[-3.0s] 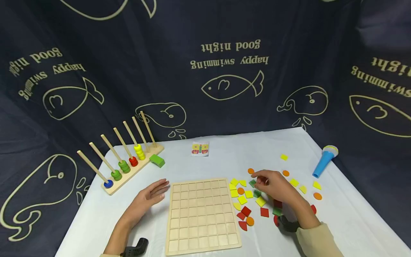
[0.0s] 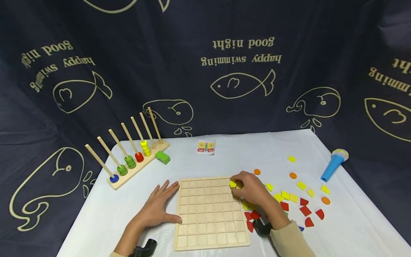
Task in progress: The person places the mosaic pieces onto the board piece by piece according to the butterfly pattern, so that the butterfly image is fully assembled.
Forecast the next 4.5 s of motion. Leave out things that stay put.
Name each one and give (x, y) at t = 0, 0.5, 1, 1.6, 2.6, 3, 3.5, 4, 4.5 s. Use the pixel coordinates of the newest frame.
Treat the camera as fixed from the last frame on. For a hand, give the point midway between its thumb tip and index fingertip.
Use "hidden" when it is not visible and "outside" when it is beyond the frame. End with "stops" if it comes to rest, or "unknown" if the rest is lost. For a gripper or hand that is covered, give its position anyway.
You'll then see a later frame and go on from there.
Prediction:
yellow quarter-circle tile: (233, 184) (219, 186) (208, 187) (194, 188) (184, 192) stops
right hand: (232, 186) (218, 188) (206, 189) (193, 190) (185, 193) (185, 193) (188, 193) (225, 181) (242, 181)

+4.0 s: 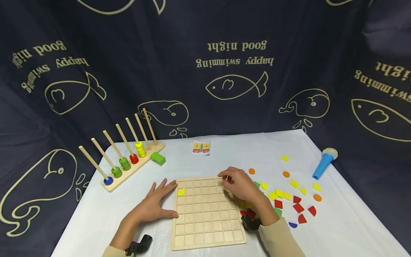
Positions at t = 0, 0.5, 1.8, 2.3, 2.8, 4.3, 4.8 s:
yellow square tile: (237, 180) (237, 180) (237, 177) (222, 181) (209, 184) (190, 191) (190, 191)
right hand: (220, 181) (238, 180) (238, 179) (223, 183) (209, 186) (198, 188) (220, 181)

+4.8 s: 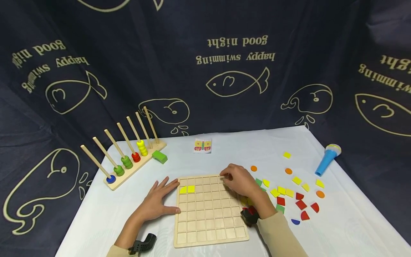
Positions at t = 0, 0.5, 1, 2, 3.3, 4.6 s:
yellow quarter-circle tile: (239, 185) (239, 185) (240, 184) (230, 179) (201, 187) (200, 189)
right hand: (222, 179) (238, 182) (242, 187) (232, 180) (201, 185) (234, 173)

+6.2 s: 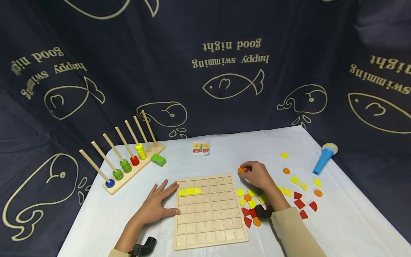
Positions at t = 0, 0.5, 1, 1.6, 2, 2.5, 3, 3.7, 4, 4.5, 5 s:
orange round tile: (241, 170) (218, 179) (208, 188) stops
yellow quarter-circle tile: (265, 183) (265, 183) (265, 183) (265, 183) (265, 183) (265, 183) (265, 183) (267, 184) (266, 182) (251, 180) (234, 182)
right hand: (241, 172) (217, 182) (208, 191) (208, 191) (222, 185) (251, 179) (263, 185) (267, 186) (267, 185) (252, 182) (235, 184)

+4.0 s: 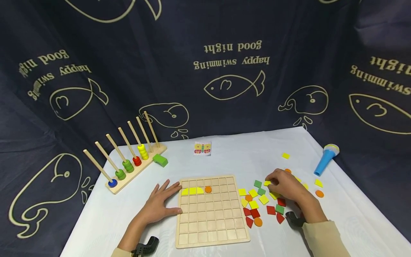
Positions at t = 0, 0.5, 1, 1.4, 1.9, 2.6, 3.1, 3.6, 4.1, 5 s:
yellow quarter-circle tile: (267, 183) (252, 181) (235, 182) (224, 185) (217, 189) stops
yellow square tile: (242, 192) (242, 192) (242, 192) (242, 192) (242, 192) (242, 192) (242, 192) (243, 191) (240, 187) (223, 187)
right hand: (268, 185) (253, 183) (236, 185) (224, 187) (217, 191) (228, 188) (244, 193) (243, 194) (241, 190) (223, 190)

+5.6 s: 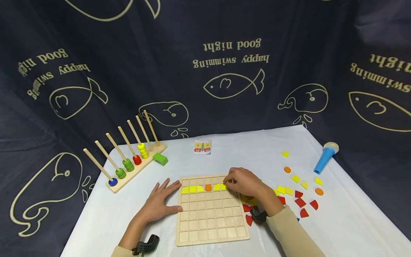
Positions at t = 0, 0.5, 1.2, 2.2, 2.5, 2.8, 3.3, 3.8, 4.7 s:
yellow quarter-circle tile: (244, 200) (244, 200) (244, 200) (247, 197) (248, 195) (244, 190) (231, 184) stops
right hand: (225, 186) (245, 184) (254, 192) (248, 197) (247, 199) (243, 193) (232, 187) (231, 189) (241, 180)

